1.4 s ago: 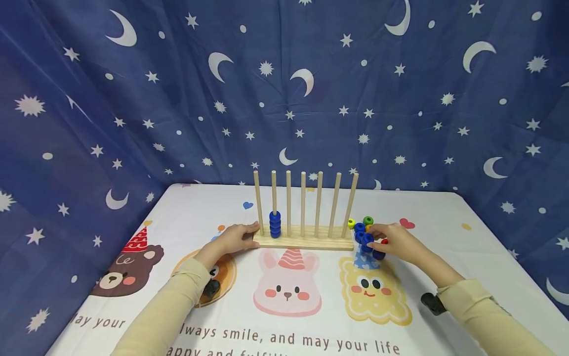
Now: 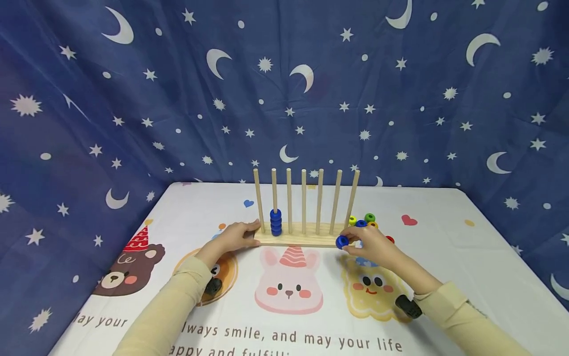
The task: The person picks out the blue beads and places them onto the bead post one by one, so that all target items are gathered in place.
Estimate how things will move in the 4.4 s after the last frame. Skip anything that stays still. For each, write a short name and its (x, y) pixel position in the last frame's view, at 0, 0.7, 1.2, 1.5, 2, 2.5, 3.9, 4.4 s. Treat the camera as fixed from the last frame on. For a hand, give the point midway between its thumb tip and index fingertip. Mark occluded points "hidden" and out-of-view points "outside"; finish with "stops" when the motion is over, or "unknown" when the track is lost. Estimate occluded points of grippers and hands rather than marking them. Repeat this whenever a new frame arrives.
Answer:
blue wooden bead: (342, 241) (329, 240) (319, 240) (313, 240) (307, 240) (301, 229) (280, 184) (278, 171)
right hand: (341, 244) (328, 242) (318, 242) (313, 242) (307, 244) (300, 232) (278, 184) (276, 172)

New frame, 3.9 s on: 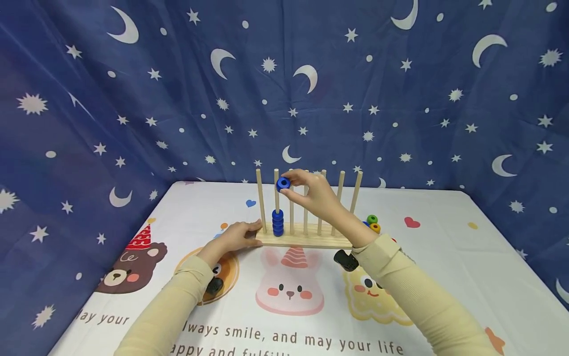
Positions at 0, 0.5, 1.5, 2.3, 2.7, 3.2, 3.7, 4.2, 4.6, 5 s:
blue wooden bead: (283, 184) (280, 172) (278, 163) (277, 163) (277, 164) (276, 165) (277, 207) stops
right hand: (281, 185) (279, 172) (276, 163) (276, 165) (275, 166) (274, 167) (275, 166) (276, 166) (278, 167) (284, 169)

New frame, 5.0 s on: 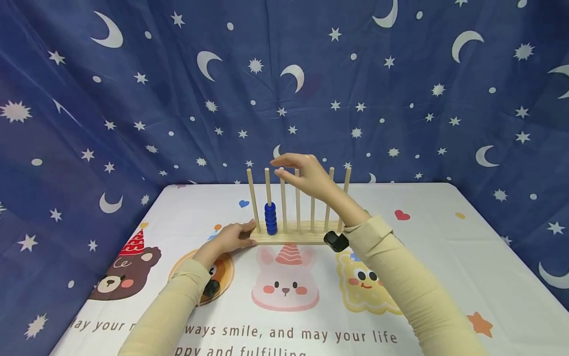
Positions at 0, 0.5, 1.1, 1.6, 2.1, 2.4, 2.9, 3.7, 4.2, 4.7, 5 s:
right hand: (273, 168) (292, 178) (313, 190) (329, 202) (344, 211) (355, 216) (364, 223) (363, 232) (362, 235) (360, 240) (360, 241)

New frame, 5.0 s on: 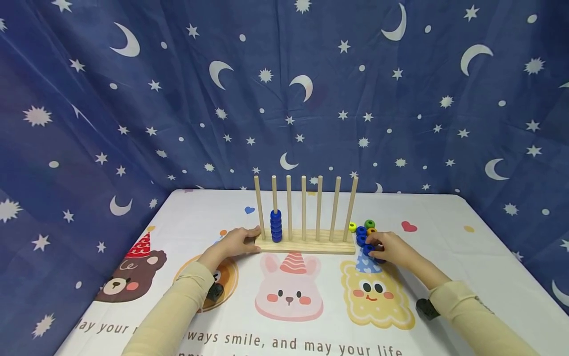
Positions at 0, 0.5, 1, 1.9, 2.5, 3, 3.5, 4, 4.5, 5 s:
blue wooden bead: (368, 248) (367, 248) (359, 246) (346, 245) (331, 240) (320, 237) (309, 231) (298, 219) (288, 206) (281, 199)
right hand: (366, 250) (365, 247) (359, 246) (344, 243) (328, 241) (316, 238) (306, 230) (296, 219) (286, 206) (280, 199)

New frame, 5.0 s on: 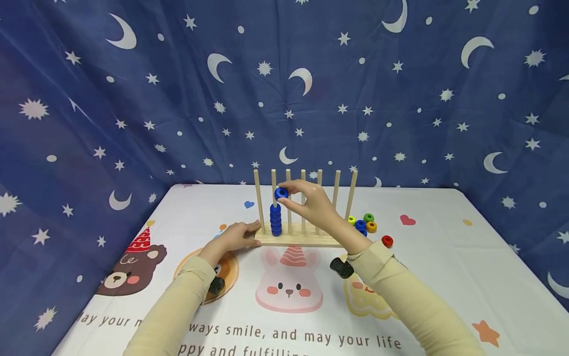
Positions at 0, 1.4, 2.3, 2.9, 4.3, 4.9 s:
blue wooden bead: (281, 194) (276, 167) (274, 167) (275, 201) stops
right hand: (279, 194) (271, 168) (271, 168) (271, 170) (276, 173) (289, 181)

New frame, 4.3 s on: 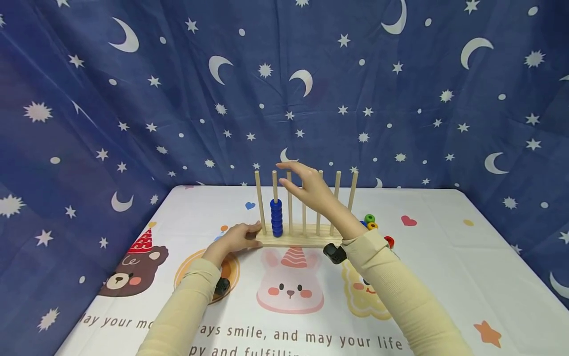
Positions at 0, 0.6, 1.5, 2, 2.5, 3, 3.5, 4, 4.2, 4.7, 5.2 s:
right hand: (277, 174) (290, 182) (322, 202) (342, 211) (355, 219) (361, 225) (364, 230) (364, 231) (363, 233) (359, 237) (357, 239)

